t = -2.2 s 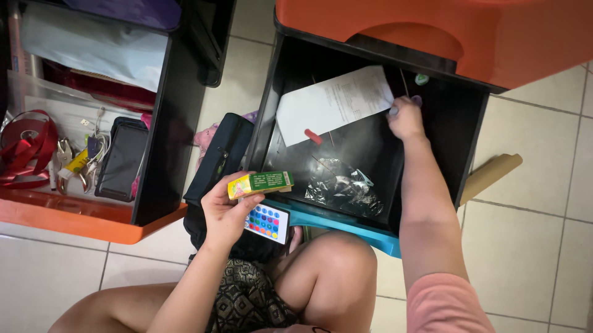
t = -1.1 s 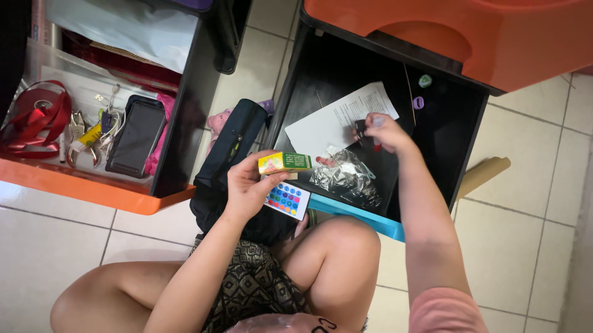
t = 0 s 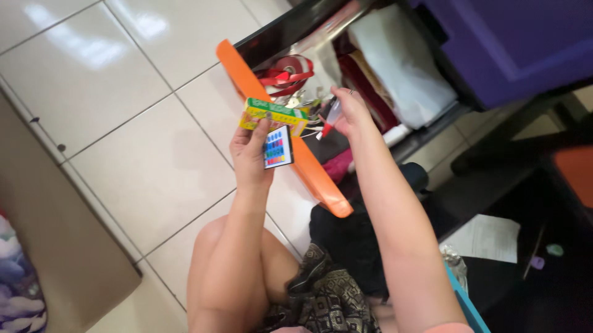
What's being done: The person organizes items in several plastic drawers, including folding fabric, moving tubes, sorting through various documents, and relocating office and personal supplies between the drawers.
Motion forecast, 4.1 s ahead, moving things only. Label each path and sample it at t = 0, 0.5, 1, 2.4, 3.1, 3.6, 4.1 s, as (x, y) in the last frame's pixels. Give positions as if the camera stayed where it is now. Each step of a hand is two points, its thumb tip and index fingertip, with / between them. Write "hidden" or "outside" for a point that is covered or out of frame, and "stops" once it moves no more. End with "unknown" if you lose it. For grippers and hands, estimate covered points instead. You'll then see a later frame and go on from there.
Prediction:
green and yellow box: (274, 117) (303, 122) (291, 112) stops
white remote with colorful buttons: (276, 147) (310, 157) (297, 129) (329, 171) stops
small round green stamp: (555, 250) (555, 250) (555, 250) (555, 250) hidden hidden (540, 279)
small round purple stamp: (537, 263) (537, 263) (537, 263) (520, 258) hidden hidden hidden
crinkled clear plastic wrapper: (454, 262) (454, 262) (454, 262) (454, 262) (454, 262) (451, 280) (503, 284)
left hand: (265, 122)/(261, 110) (300, 127)/(293, 115) (268, 110)/(260, 109) (288, 118)/(285, 113) (259, 112)/(263, 114) (276, 114)/(277, 114) (288, 120)/(287, 112)
right hand: (332, 89)/(333, 88) (311, 137)/(300, 110) (316, 104)/(305, 102) (513, 258)/(520, 254) (533, 247)/(545, 238) (441, 261)/(447, 252) (508, 258)/(505, 260)

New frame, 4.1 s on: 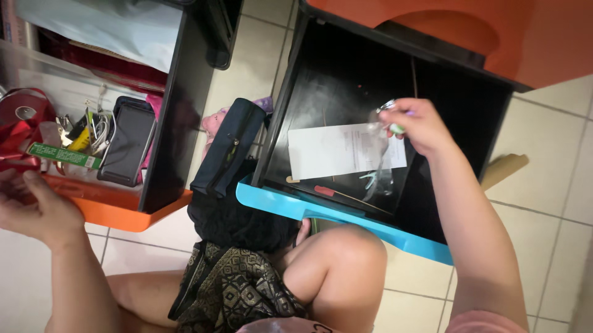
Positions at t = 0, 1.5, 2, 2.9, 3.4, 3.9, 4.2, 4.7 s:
small round green stamp: (397, 129) (313, 222) (191, 171) hidden hidden hidden hidden hidden
small round purple stamp: hidden (333, 205) (212, 140) (104, 107) stops
white printed paper: (345, 150) (345, 150) (345, 150) (360, 140) (360, 120) (366, 89) (365, 84) (390, 95)
thin wooden stick: (414, 79) (414, 79) (414, 79) (414, 79) (424, 73) (410, 52) (394, 40) (419, 48)
left hand: (30, 176)/(20, 170) (328, 226)/(325, 199) (213, 157)/(207, 148) (344, 132)/(349, 113) (336, 110)/(342, 107) (338, 69)/(344, 59) (348, 65)/(345, 54) (313, 146)/(320, 136)
right hand: (383, 118)/(383, 121) (347, 179)/(307, 153) (344, 187)/(309, 167) (409, 108)/(418, 96) (409, 103)/(422, 88) (374, 90)/(381, 63) (349, 98)/(375, 54) (392, 83)/(405, 71)

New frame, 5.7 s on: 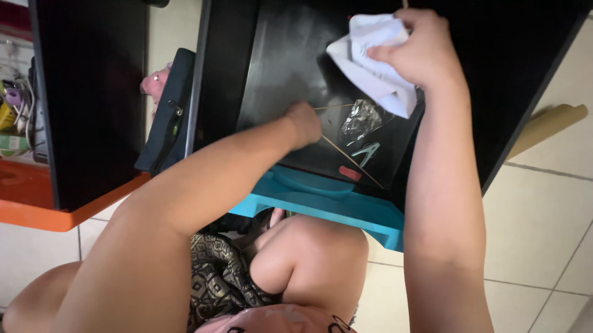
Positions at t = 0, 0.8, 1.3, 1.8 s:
white printed paper: (374, 63) (373, 78) (368, 80) (384, 65)
thin wooden stick: (405, 5) (387, 19) (380, 23) hidden
left hand: (306, 133)/(305, 132) (292, 151)/(290, 150) (307, 117)/(309, 119) (324, 111)/(326, 106)
right hand: (372, 54)/(390, 25) (362, 70)/(376, 38) (359, 74)/(371, 41) (376, 59)/(385, 31)

